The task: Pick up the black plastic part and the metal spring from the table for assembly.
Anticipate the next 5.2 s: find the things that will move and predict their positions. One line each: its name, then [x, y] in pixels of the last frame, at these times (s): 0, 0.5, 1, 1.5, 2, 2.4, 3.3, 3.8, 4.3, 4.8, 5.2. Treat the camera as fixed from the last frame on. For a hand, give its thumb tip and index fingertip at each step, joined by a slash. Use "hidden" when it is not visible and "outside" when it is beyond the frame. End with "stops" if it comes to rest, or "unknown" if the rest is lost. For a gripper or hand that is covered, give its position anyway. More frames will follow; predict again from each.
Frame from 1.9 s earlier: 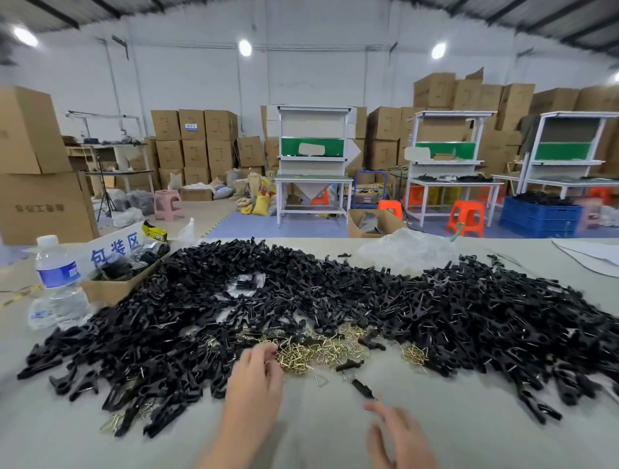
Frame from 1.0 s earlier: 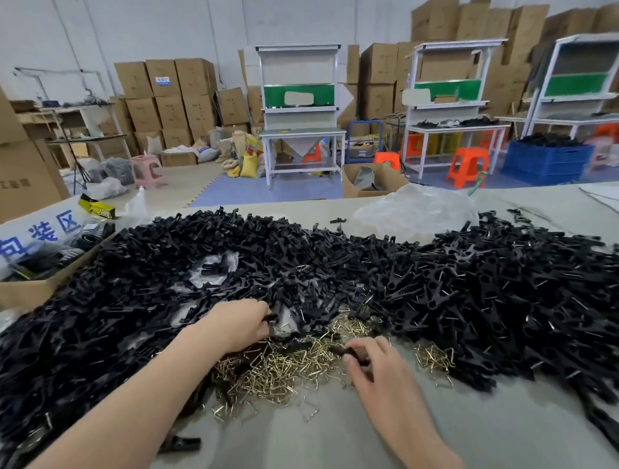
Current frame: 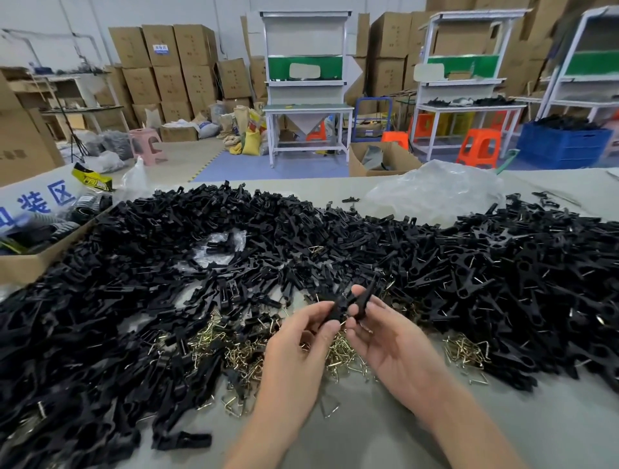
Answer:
black plastic clip half: [364, 299] [361, 310] [358, 308] [348, 314] [344, 318] [345, 317] [361, 310] [347, 309] [345, 311] [345, 322] [344, 325]
black plastic clip half: [336, 309] [345, 315] [338, 308] [331, 314] [331, 316] [341, 317] [358, 310] [346, 308] [344, 309] [343, 316] [343, 320]
brass wire spring: hidden hidden hidden hidden hidden hidden hidden [328, 311] [330, 318] [328, 322] [333, 326]
left hand: [336, 324]/[335, 305] [343, 326]/[343, 317] [336, 319]/[337, 303] [327, 318]/[340, 302] [330, 319]/[336, 302] [329, 327]/[341, 309] [319, 327]/[320, 331] [324, 323]/[329, 319] [325, 319]/[330, 318] [320, 315]/[326, 323] [327, 321]/[333, 330]
right hand: [362, 305]/[346, 291] [357, 323]/[345, 302] [351, 323]/[347, 295] [346, 321]/[337, 297] [338, 333]/[334, 305] [338, 338]/[336, 314] [353, 319]/[356, 295] [341, 326]/[334, 305] [340, 329]/[336, 301] [344, 335]/[337, 307] [345, 338]/[334, 310]

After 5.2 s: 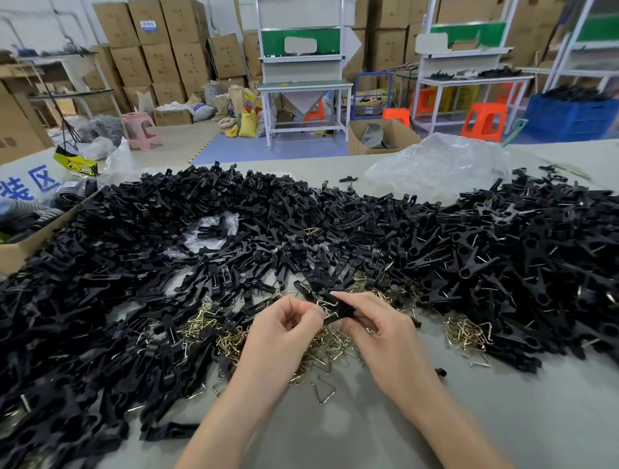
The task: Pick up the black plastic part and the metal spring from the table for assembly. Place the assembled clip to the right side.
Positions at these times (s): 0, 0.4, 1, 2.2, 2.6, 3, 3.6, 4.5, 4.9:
black plastic clip half: [340, 308] [340, 309] [336, 314] [317, 326] [345, 299] hidden hidden hidden hidden
black plastic clip half: [338, 304] [338, 305] [334, 309] [311, 324] [343, 297] hidden hidden hidden hidden
brass wire spring: [327, 310] [322, 309] [325, 311] hidden [345, 306] hidden hidden hidden hidden
black plastic clip half: hidden hidden hidden [403, 320] [403, 320] [403, 320] [377, 312] [346, 301] [344, 279]
black plastic clip half: hidden hidden hidden hidden hidden hidden hidden [308, 295] [313, 279]
left hand: [321, 306]/[326, 315] [316, 307]/[314, 323] [329, 310]/[325, 323] [337, 320]/[344, 334] [344, 307]/[354, 298] [336, 319]/[349, 309] [328, 336]/[316, 311] [307, 303]/[318, 284] [318, 302]/[311, 271]
right hand: [340, 323]/[328, 293] [341, 321]/[330, 294] [341, 323]/[327, 296] [316, 356]/[309, 297] [325, 323]/[327, 304] [551, 146]/[508, 165] [352, 316]/[347, 296] [339, 306]/[342, 302] [342, 295]/[343, 273]

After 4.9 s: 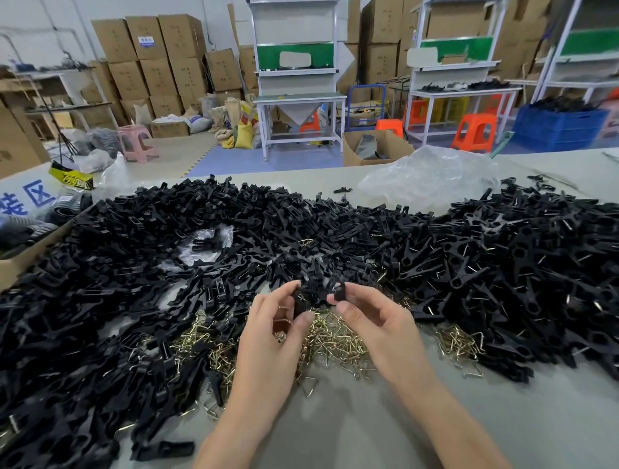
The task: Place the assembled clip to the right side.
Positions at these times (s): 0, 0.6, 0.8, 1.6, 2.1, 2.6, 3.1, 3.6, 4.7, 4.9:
black plastic clip half: [337, 292] [328, 298] [324, 300] [325, 300] [327, 300] [336, 315] [370, 289] [354, 297] [338, 324] [337, 323]
black plastic clip half: [306, 292] [317, 298] [317, 299] [319, 300] [321, 300] [331, 312] [367, 284] [352, 292] [331, 315] [330, 315]
left hand: [311, 315]/[303, 284] [312, 317]/[311, 298] [313, 316]/[312, 300] [313, 316]/[313, 307] [316, 316]/[316, 305] [316, 320]/[330, 314] [328, 350]/[324, 337] [300, 310]/[309, 303] [319, 332]/[313, 292] [315, 328]/[313, 293]
right hand: [335, 307]/[335, 286] [325, 318]/[326, 281] [319, 322]/[323, 280] [319, 322]/[324, 279] [321, 324]/[326, 281] [331, 325]/[330, 294] [360, 298]/[371, 284] [347, 308]/[353, 290] [347, 320]/[333, 308] [345, 322]/[334, 310]

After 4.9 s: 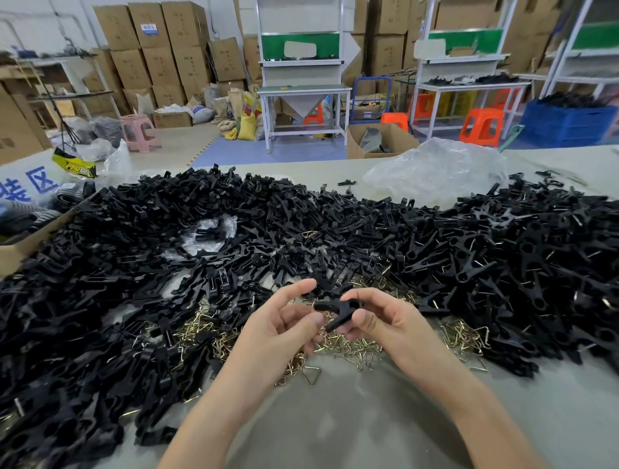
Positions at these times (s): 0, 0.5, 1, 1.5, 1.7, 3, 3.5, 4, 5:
black plastic clip half: [341, 314] [339, 319] [332, 317] [308, 332] [297, 334] [295, 317] [302, 321] [310, 324] hidden
black plastic clip half: [335, 307] [335, 311] [331, 308] [304, 333] [295, 332] [293, 315] [301, 319] [307, 321] hidden
left hand: [319, 319]/[317, 284] [317, 320]/[316, 281] [320, 303]/[311, 277] [342, 328]/[353, 297] [335, 318]/[343, 294] [328, 297]/[324, 317] [327, 308]/[337, 321] [342, 316]/[343, 319] [271, 275]/[241, 247]
right hand: [350, 313]/[339, 301] [348, 314]/[337, 305] [340, 317]/[331, 303] [321, 328]/[303, 320] [317, 332]/[306, 335] [308, 339]/[313, 285] [314, 347]/[309, 285] [318, 344]/[309, 309] [353, 304]/[341, 284]

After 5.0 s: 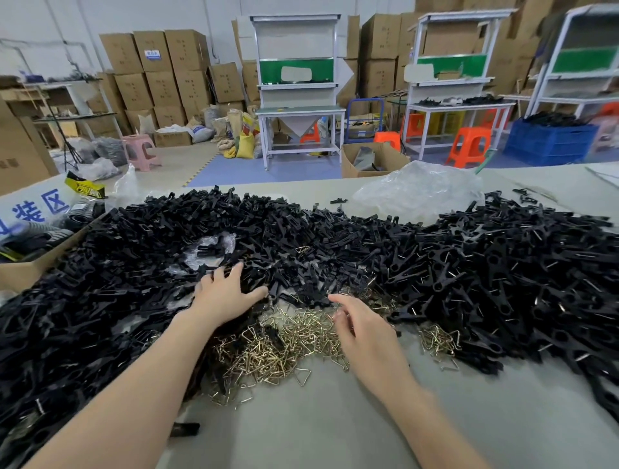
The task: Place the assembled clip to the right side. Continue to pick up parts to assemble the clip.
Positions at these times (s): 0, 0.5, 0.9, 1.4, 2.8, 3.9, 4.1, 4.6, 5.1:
black plastic clip half: hidden hidden hidden [339, 304] [332, 301] [327, 315] [335, 306] [356, 296] [352, 299]
black plastic clip half: hidden hidden [252, 265] [330, 307] [319, 300] [323, 308] [326, 298] [355, 290] [351, 292]
left hand: [266, 287]/[239, 262] [262, 282]/[256, 273] [254, 266]/[257, 273] [327, 318]/[336, 294] [308, 298]/[323, 294] [317, 301]/[329, 313] [298, 298]/[314, 298] [324, 331]/[320, 327] [312, 314]/[315, 298]
right hand: [339, 311]/[328, 293] [342, 313]/[329, 298] [342, 314]/[329, 300] [331, 308]/[321, 297] [331, 313]/[326, 289] [328, 320]/[326, 297] [335, 310]/[338, 295] [359, 295]/[361, 284] [355, 299]/[357, 287]

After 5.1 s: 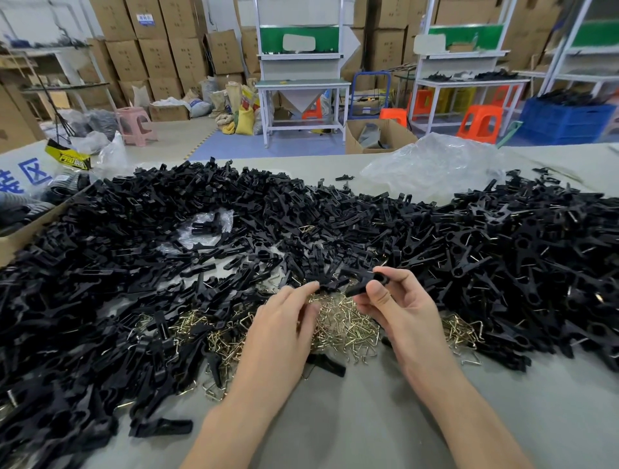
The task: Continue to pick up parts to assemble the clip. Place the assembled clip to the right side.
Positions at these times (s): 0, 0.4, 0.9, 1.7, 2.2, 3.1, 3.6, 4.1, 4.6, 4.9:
black plastic clip half: [366, 285] [358, 287] [344, 298] [340, 301] [330, 339] [305, 313] [305, 315] [361, 259] hidden hidden
black plastic clip half: [365, 278] [355, 279] [340, 290] [337, 293] [309, 320] [301, 312] [301, 311] [357, 253] hidden hidden
brass wire spring: [311, 301] [317, 289] [319, 291] [324, 294] hidden hidden hidden hidden hidden hidden
black plastic clip half: [326, 365] [326, 365] [326, 365] [326, 365] [326, 365] [326, 365] [326, 365] [326, 365] [326, 365] [338, 387]
left hand: [319, 301]/[322, 283] [312, 290]/[311, 290] [309, 289]/[320, 294] [319, 293]/[331, 301] [355, 310]/[366, 301] [336, 297]/[345, 308] [335, 295]/[331, 321] [347, 322]/[337, 291] [271, 307]/[261, 280] [260, 312]/[269, 293]
right hand: [370, 285]/[371, 271] [362, 291]/[364, 276] [340, 305]/[350, 286] [338, 313]/[349, 296] [331, 319]/[317, 307] [327, 332]/[324, 275] [313, 340]/[311, 287] [368, 264]/[361, 251] [314, 328]/[319, 290] [314, 349]/[311, 327]

